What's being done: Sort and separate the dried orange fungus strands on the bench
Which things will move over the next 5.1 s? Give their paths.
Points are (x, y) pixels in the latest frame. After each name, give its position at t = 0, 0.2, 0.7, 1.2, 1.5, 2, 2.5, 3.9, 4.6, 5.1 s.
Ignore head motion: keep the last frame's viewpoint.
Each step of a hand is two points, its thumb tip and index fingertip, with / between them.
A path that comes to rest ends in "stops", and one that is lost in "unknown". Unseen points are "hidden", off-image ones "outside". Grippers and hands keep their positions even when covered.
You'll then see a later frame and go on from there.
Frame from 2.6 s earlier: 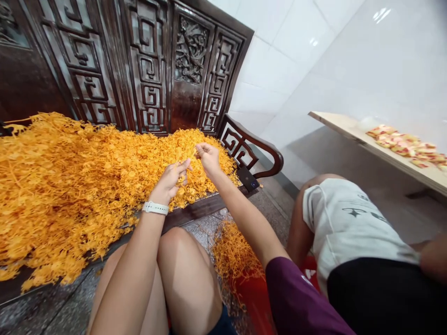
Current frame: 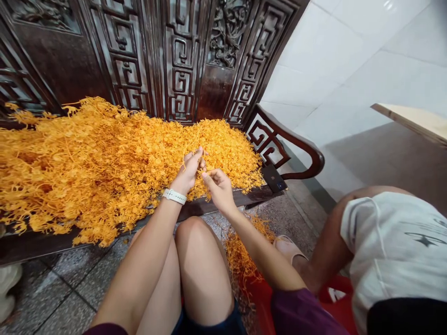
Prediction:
small bunch of orange fungus strands: (202, 167) (191, 156) (187, 158) (197, 163) (180, 163) (197, 174) (184, 160) (235, 166) (183, 155) hidden
orange fungus sprig: hidden hidden hidden hidden hidden hidden hidden hidden (272, 182) (244, 212)
left hand: (204, 146)/(206, 155) (196, 142)/(197, 151) (186, 139)/(189, 148) (196, 145)/(198, 152) (170, 137)/(175, 147) (192, 149)/(193, 154) (180, 145)/(182, 153) (235, 164)/(225, 156) (181, 141)/(187, 144) (217, 154)/(217, 150)
right hand: (203, 174)/(207, 178) (190, 215)/(192, 221) (209, 179)/(206, 177) (196, 218)/(194, 225) (228, 189)/(202, 189) (212, 185)/(209, 187) (198, 312)/(198, 312) (252, 163)/(250, 163) (281, 175)/(278, 178) (235, 181)/(238, 194)

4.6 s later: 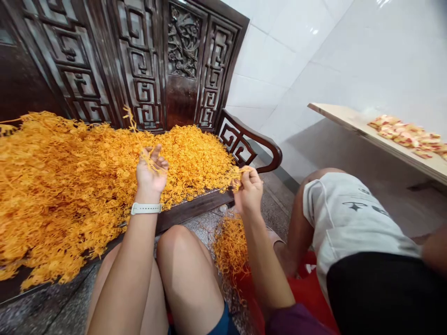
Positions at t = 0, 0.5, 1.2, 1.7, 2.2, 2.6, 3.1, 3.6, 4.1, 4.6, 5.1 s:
orange fungus sprig: (237, 176) (216, 208) (227, 202) (255, 212) (246, 188) (193, 157) (198, 168) (192, 173) (151, 158) (193, 166) (202, 171)
left hand: (148, 148)/(154, 150) (186, 157)/(186, 153) (191, 160)/(185, 153) (208, 171)/(206, 173) (219, 177)/(220, 187) (199, 159)/(195, 159) (203, 166)/(202, 170) (180, 161)/(184, 165) (146, 146)/(150, 146) (198, 162)/(193, 160) (206, 163)/(202, 163)
right hand: (243, 168)/(242, 172) (205, 180)/(210, 192) (221, 186)/(224, 191) (250, 194)/(254, 201) (247, 172)/(247, 177) (196, 151)/(197, 152) (203, 162)/(206, 166) (195, 159)/(202, 163) (200, 151)/(196, 158) (193, 156)/(196, 165) (205, 165)/(206, 167)

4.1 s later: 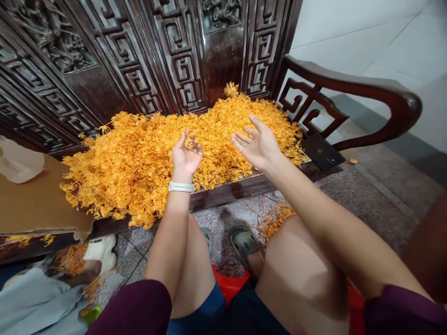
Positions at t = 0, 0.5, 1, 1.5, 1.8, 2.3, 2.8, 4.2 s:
orange fungus sprig: (190, 143) (232, 148) (243, 153) (246, 155) (247, 155) (273, 144) (258, 140) hidden
left hand: (184, 133)/(188, 132) (237, 142)/(232, 141) (247, 144)/(243, 144) (245, 143)/(238, 147) (241, 153)/(231, 153) (231, 172)/(231, 170) (252, 144)/(248, 154) (187, 149)/(181, 143)
right hand: (238, 129)/(234, 138) (230, 137)/(236, 146) (246, 145)/(250, 148) (244, 149)/(247, 150) (246, 155)/(253, 155) (261, 131)/(263, 135) (249, 134)/(258, 134) (249, 195)/(248, 188)

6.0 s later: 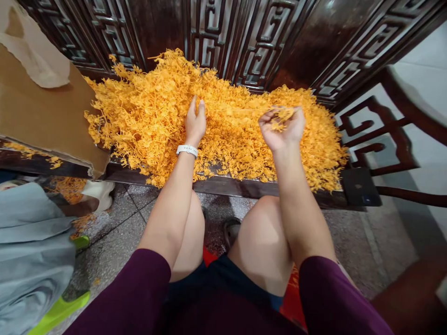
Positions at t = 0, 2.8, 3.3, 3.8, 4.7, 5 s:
tangled clump of orange fungus strands: (281, 118) (312, 157) (306, 156) (292, 150) (287, 141) (282, 143)
right hand: (285, 98)/(265, 108) (299, 163)/(300, 163) (284, 162)/(292, 156) unknown

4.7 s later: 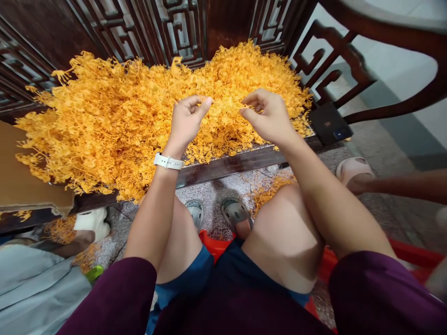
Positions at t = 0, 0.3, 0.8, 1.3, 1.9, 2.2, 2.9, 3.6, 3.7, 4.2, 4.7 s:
tangled clump of orange fungus strands: (222, 105) (213, 110) (201, 108) (177, 99) (229, 109) (232, 108) (224, 112) (217, 117) (216, 118) (226, 125) (216, 120)
left hand: (215, 96)/(206, 110) (214, 91)/(204, 109) (203, 98)/(198, 107) (179, 87)/(175, 93) (243, 105)/(233, 111) (240, 102)/(232, 111) unknown
right hand: (241, 111)/(243, 104) (227, 116)/(236, 113) (215, 151)/(235, 149) (223, 129)/(231, 154) (234, 110)/(241, 108) (247, 98)/(242, 100) (295, 244)/(256, 213) (222, 119)/(225, 114) (219, 118)/(221, 122) (219, 125)/(222, 118) (213, 176)/(218, 187)

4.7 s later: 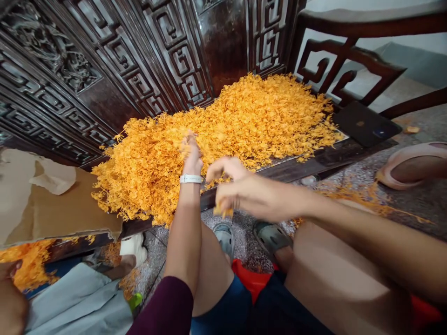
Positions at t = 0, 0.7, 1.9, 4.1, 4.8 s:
tangled clump of orange fungus strands: (224, 149) (213, 145) (196, 142) (205, 138) (182, 137)
right hand: (221, 200)/(228, 210) (228, 151)/(232, 148) (210, 202)/(211, 198) (224, 170)/(234, 171) (244, 265)/(232, 255)

